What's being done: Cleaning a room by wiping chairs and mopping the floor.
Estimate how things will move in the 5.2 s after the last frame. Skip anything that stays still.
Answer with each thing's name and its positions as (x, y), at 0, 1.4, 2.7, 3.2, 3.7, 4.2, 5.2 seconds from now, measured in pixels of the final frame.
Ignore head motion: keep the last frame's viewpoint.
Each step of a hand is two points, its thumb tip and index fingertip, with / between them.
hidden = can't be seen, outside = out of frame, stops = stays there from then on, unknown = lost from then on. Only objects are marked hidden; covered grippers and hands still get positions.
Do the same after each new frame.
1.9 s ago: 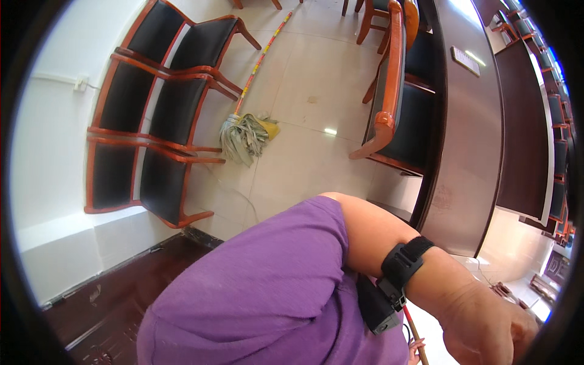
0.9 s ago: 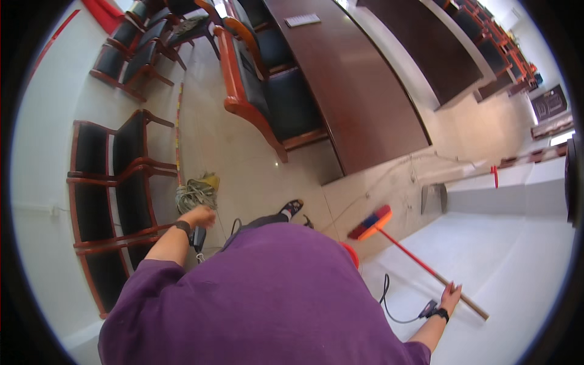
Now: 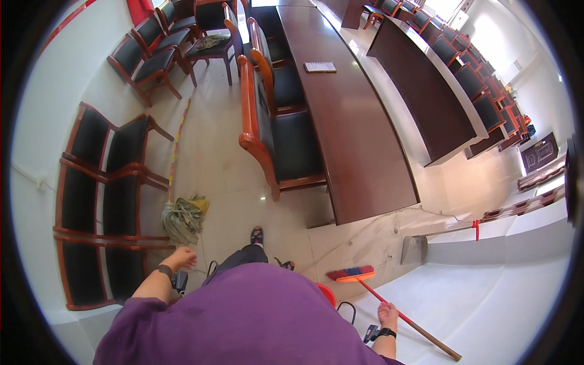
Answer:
left hand: (194, 254)/(196, 258) (189, 276)/(193, 279) (185, 278)/(189, 278) (186, 275)/(190, 277) (186, 277)/(190, 279) (182, 278)/(186, 279) (166, 238)/(169, 240)
right hand: (391, 303)/(387, 304) (324, 195)/(323, 194) (316, 203)/(316, 205) (319, 209)/(318, 211) (309, 215)/(310, 215) (308, 219)/(307, 220) (235, 189)/(238, 191)

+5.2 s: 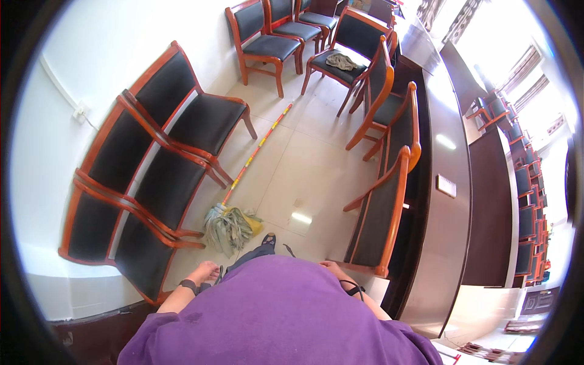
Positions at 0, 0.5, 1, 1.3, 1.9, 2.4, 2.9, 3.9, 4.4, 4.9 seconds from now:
gray cleaning cloth: (341, 61) (341, 61) (341, 61) (341, 61) (341, 61) (341, 61) (340, 68) (258, 4) (243, 17) (253, 25)
left hand: (217, 267)/(218, 270) (220, 218)/(220, 220) (238, 175)/(238, 179) (262, 111)/(262, 117) (255, 94)/(256, 97) (262, 68)/(263, 69) (288, 42)/(287, 45) (233, 10)/(231, 13) stops
right hand: (318, 265)/(317, 264) (336, 207)/(334, 210) (338, 139)/(336, 143) (346, 121)/(345, 125) (352, 86)/(351, 88) (347, 59)/(350, 66) (335, 68)/(347, 67) (258, 1)/(260, 1) (245, 14)/(250, 13) (250, 21)/(252, 27)

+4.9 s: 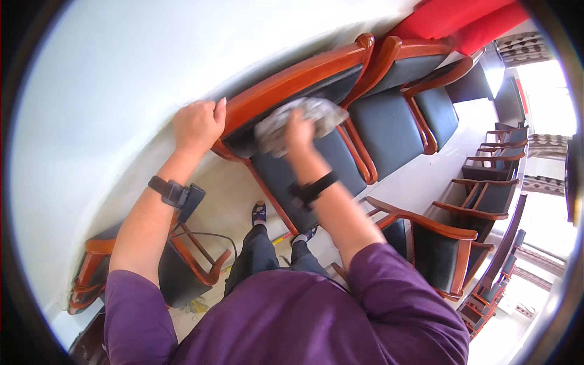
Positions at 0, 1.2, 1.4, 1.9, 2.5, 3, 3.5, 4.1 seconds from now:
gray cleaning cloth: (297, 123) (270, 155) (342, 106) (246, 169) (282, 143) (227, 125) (264, 81) (353, 63)
left hand: (224, 100)/(211, 117) (228, 97)/(213, 108) (221, 98)/(206, 111) (214, 99)/(197, 114) (229, 98)/(214, 111) (220, 101)/(208, 109) (212, 92)/(209, 103) (226, 97)/(212, 107)
right hand: (297, 107)/(297, 118) (290, 132)/(276, 132) (359, 97)/(342, 95) (264, 141)/(252, 145) (297, 130)/(281, 130) (256, 113)/(234, 109) (239, 118)/(250, 92) (350, 68)/(361, 63)

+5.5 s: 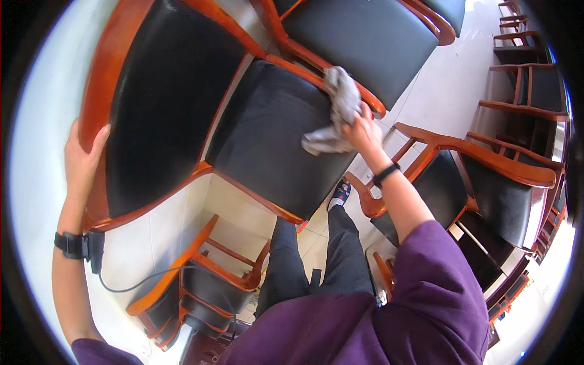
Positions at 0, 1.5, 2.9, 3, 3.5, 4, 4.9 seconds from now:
gray cleaning cloth: (336, 109) (254, 116) (288, 100) (274, 141) (241, 162) (302, 196) (315, 182)
left hand: (105, 126)/(92, 116) (110, 132)/(96, 117) (105, 125)/(87, 112) (111, 119)/(91, 110) (110, 121)/(92, 113) (109, 116)/(93, 108) (101, 123)/(82, 108)
right hand: (346, 125)/(354, 115) (223, 137)/(220, 121) (267, 128)/(268, 117) (261, 170)/(261, 163) (229, 175)/(226, 167) (309, 218)/(301, 216) (318, 201)/(315, 194)

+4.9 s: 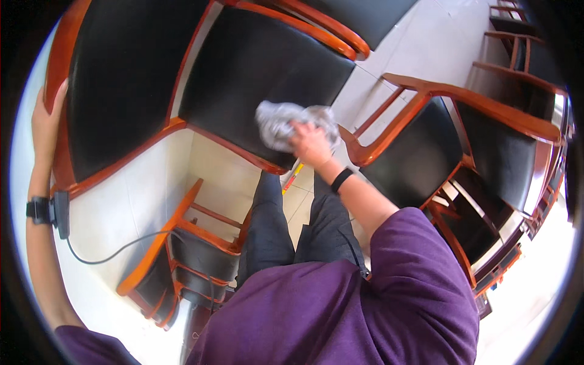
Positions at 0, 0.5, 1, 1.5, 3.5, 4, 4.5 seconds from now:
gray cleaning cloth: (295, 126) (326, 120) (357, 84) (303, 157) (345, 76) (348, 88) (353, 104)
left hand: (66, 87)/(52, 80) (66, 78)/(55, 70) stops
right hand: (299, 147)/(295, 139) (315, 126)/(323, 124) (359, 76)/(357, 75) (300, 154)/(296, 151) (344, 65)/(334, 65) (351, 72)/(344, 72) (362, 87)/(356, 84)

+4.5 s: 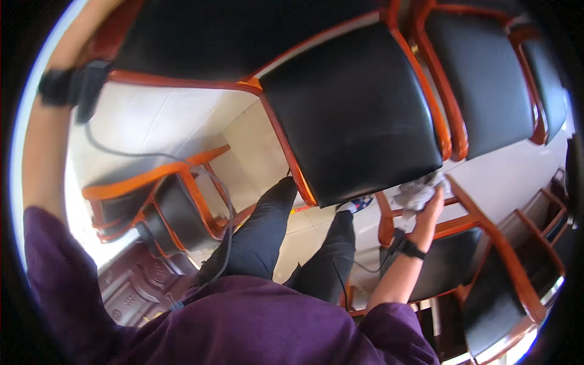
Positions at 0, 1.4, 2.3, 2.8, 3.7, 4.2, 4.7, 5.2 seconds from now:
gray cleaning cloth: (419, 193) (204, 175) (278, 132) (241, 206) (293, 168) (291, 111) (316, 169) (198, 151)
right hand: (439, 185)/(433, 177) (212, 195)/(213, 176) unknown

